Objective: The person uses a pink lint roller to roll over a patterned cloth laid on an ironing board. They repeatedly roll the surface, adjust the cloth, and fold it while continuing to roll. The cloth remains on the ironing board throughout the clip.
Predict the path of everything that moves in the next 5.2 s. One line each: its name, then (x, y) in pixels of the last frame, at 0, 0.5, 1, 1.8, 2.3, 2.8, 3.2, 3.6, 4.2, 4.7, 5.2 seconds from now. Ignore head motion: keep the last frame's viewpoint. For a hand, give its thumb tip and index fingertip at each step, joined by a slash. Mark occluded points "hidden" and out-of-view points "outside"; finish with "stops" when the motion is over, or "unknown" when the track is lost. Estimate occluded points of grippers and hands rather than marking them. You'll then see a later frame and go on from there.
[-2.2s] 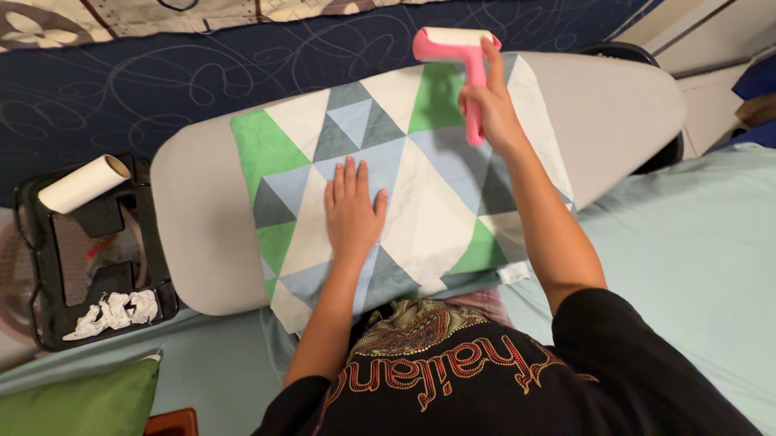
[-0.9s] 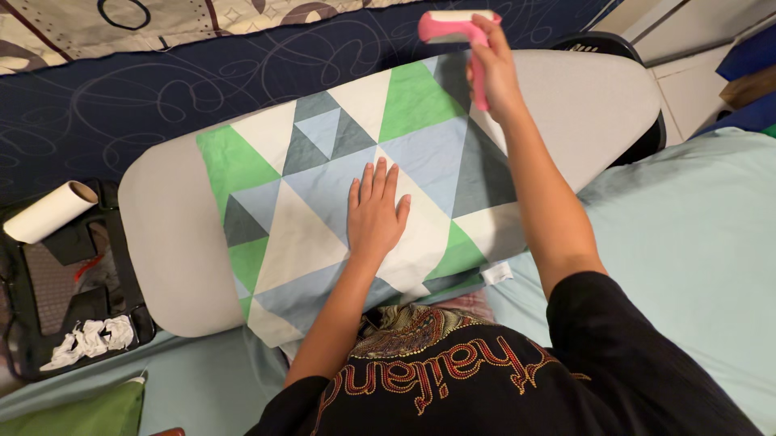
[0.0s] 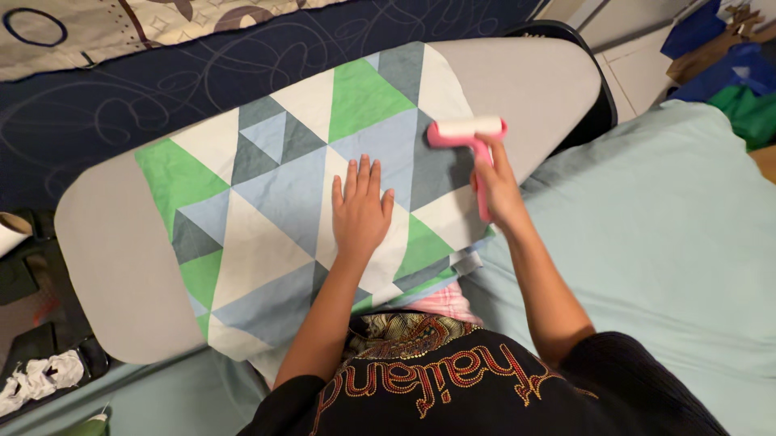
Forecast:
pink lint roller: (474, 148) (460, 18) (528, 90) (545, 121) (512, 88) (173, 197) (177, 182) (355, 104) (477, 35) (304, 113) (298, 105)
green, blue and white triangle-patterned cloth: (318, 200) (318, 200) (318, 200) (348, 206) (351, 209) (359, 208) (358, 210) (358, 214) (354, 204) stops
left hand: (390, 191)/(375, 162) (394, 187)/(378, 158) (245, 236)/(202, 218) (203, 293)/(201, 297) (173, 261)/(174, 264) (172, 202)/(160, 207) (171, 205)/(160, 207) (171, 205)/(158, 205) (172, 184)/(161, 196) stops
right hand: (479, 159)/(475, 137) (458, 30)/outside (509, 127)/(517, 116) (522, 166)/(536, 148) (524, 114)/(518, 127) (224, 189)/(198, 174) (216, 165)/(190, 156) (390, 91)/(372, 81) (514, 23)/(531, 29) (317, 95)/(346, 102) (311, 75)/(338, 89)

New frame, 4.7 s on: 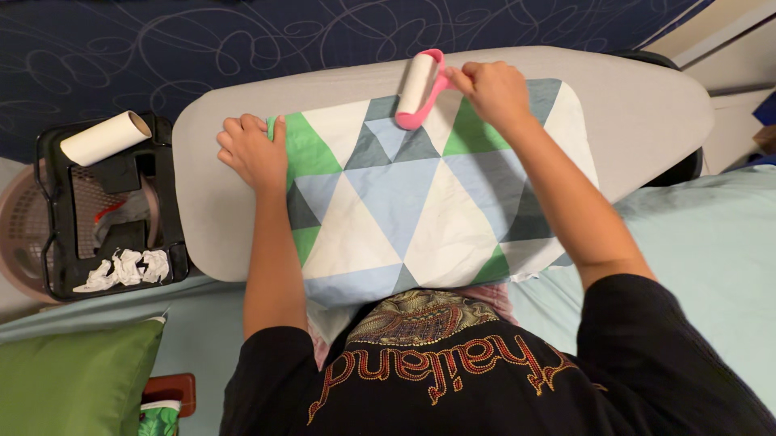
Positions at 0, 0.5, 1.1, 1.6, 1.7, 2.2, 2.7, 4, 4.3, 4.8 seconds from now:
pink lint roller: (428, 86) (427, 76) (618, 115) (681, 121) (683, 127) (669, 152) (683, 144) (675, 83) stops
green, blue and white triangle-patterned cloth: (430, 194) (431, 192) (431, 189) (464, 198) (472, 203) (485, 196) (495, 193) (490, 234) (458, 259) (419, 234)
left hand: (282, 121)/(264, 130) (283, 119)/(264, 129) (286, 120)/(268, 128) (366, 161)/(356, 155) (411, 177)/(400, 169) (514, 214)/(509, 192) (504, 205)/(505, 182) (454, 196)/(466, 195) (472, 266)/(493, 235) (376, 170)/(392, 163)
right hand: (445, 72)/(466, 87) (450, 50)/(466, 71) (669, 100)/(667, 125) (686, 143)/(701, 144) (671, 149)/(711, 145) (571, 180)/(638, 176) (664, 155)/(692, 143) (497, 229)/(479, 216) (586, 205)/(572, 201) (471, 258)/(493, 201)

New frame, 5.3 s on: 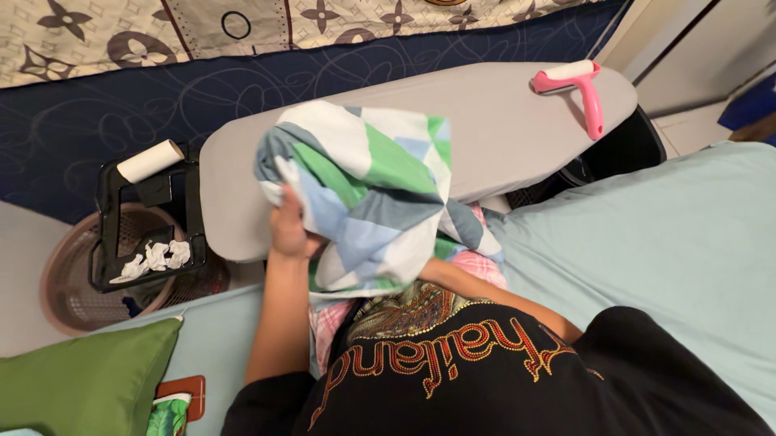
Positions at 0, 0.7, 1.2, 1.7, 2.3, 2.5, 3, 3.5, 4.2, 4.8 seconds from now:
green, blue and white triangle-patterned cloth: (370, 200) (355, 163) (372, 125) (391, 151) (407, 113) (405, 116) (413, 155) (434, 95) (421, 141) (418, 148)
left hand: (286, 188)/(304, 162) (284, 96)/(260, 81) (165, 75)/(169, 45) (282, 140)/(319, 131) (235, 49)/(221, 27) (232, 44)/(239, 33) (290, 77)/(295, 78) (238, 36)/(261, 21) (296, 94)/(292, 70) (269, 133)/(303, 134)
right hand: (384, 256)/(369, 253) (423, 125)/(398, 124) (540, 46)/(537, 18) (477, 133)/(468, 136) (572, 12)/(540, 13) (544, 14)/(520, 16) (511, 45)/(493, 51) (564, 38)/(553, 31) (523, 41)/(484, 60) (510, 116)/(503, 128)

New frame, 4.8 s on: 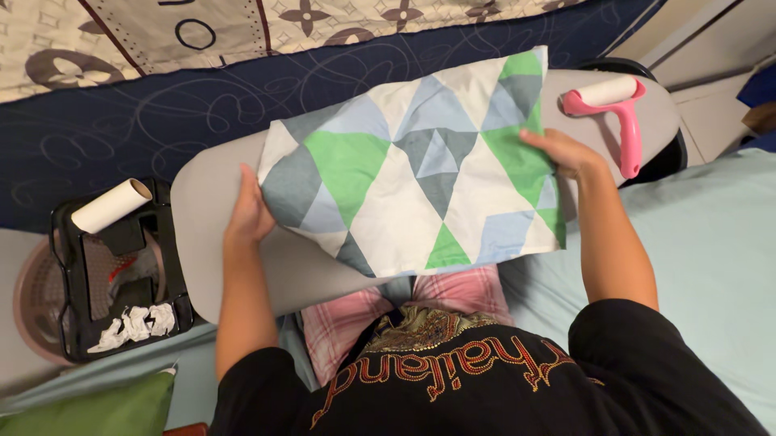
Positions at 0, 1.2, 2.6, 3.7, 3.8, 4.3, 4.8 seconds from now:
green, blue and white triangle-patterned cloth: (418, 172) (418, 139) (394, 114) (404, 109) (410, 90) (407, 126) (386, 45)
left hand: (245, 166)/(285, 158) (405, 191)/(398, 172) (361, 190)/(361, 169) (224, 120)/(258, 110) (212, 120)/(242, 107) (273, 131)/(254, 106) (193, 43)/(155, 11)
right hand: (522, 133)/(512, 142) (417, 156)/(397, 160) (466, 28)/(468, 7) (572, 31)/(546, 39) (601, 19)/(573, 21) (531, 104)/(518, 97) (554, 20)/(552, 1)

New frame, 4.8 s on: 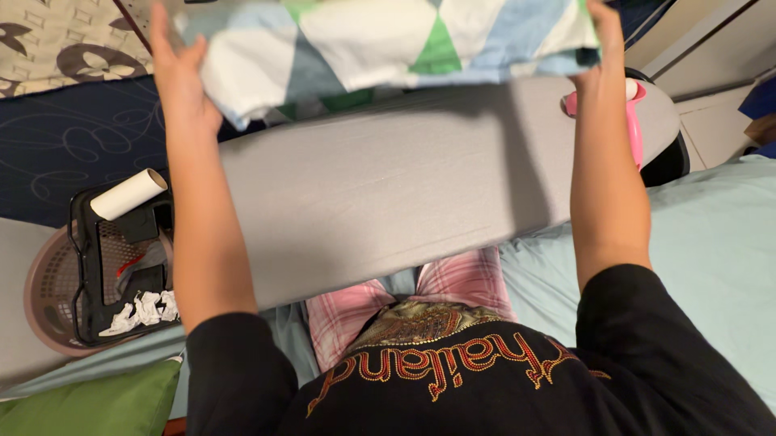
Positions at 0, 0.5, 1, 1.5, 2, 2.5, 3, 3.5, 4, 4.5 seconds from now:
pink lint roller: (630, 109) (630, 109) (630, 109) (630, 109) (630, 109) (630, 109) (611, 113) (331, 229) (276, 268) (418, 228)
green, blue and white triangle-patterned cloth: (394, 48) (428, 146) (417, 169) (417, 174) (412, 176) (425, 180) (412, 189) (397, 182) stops
left hand: (199, 40)/(163, 6) (234, 175)/(237, 158) (308, 260)/(298, 227) (336, 271)/(330, 255) (317, 279)/(315, 271) (322, 293)/(319, 288) (265, 243)/(255, 244) (275, 275)/(257, 242) (270, 287)/(258, 247) (267, 294)/(267, 258)
right hand: (565, 30)/(564, 11) (603, 101)/(613, 70) (565, 202)/(578, 160) (548, 222)/(549, 207) (569, 229)/(556, 220) (583, 241)/(578, 237) (623, 126)/(634, 119) (369, 211)/(367, 179) (306, 252)/(291, 225) (450, 210)/(436, 191)

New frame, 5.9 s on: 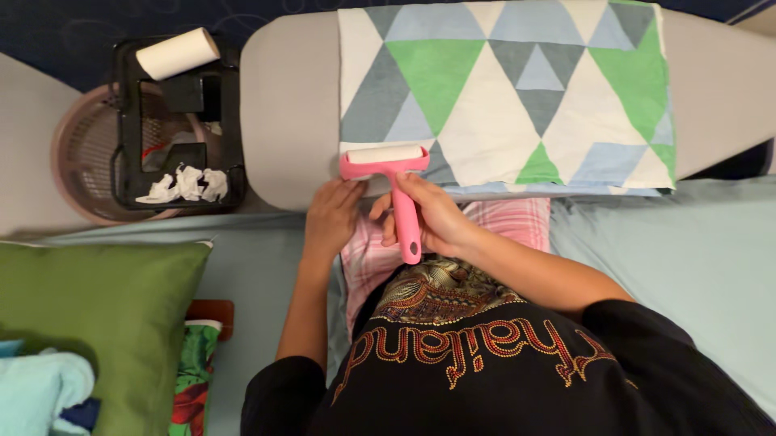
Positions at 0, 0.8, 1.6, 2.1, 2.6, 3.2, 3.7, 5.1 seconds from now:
pink lint roller: (390, 176) outside (418, 165) (430, 27) (433, 47) (401, 99) outside outside
left hand: (354, 203)/(360, 183) (368, 198)/(371, 185) (415, 184)/(350, 129) (417, 187)/(350, 131) (415, 188)/(348, 129) (415, 186)/(342, 135) (412, 183)/(351, 132) (448, 202)/(457, 190)
right hand: (401, 173)/(383, 195) outside (433, 179)/(419, 192) (441, 30)/(427, 50) (456, 69)/(436, 81) (413, 110)/(405, 128) outside outside

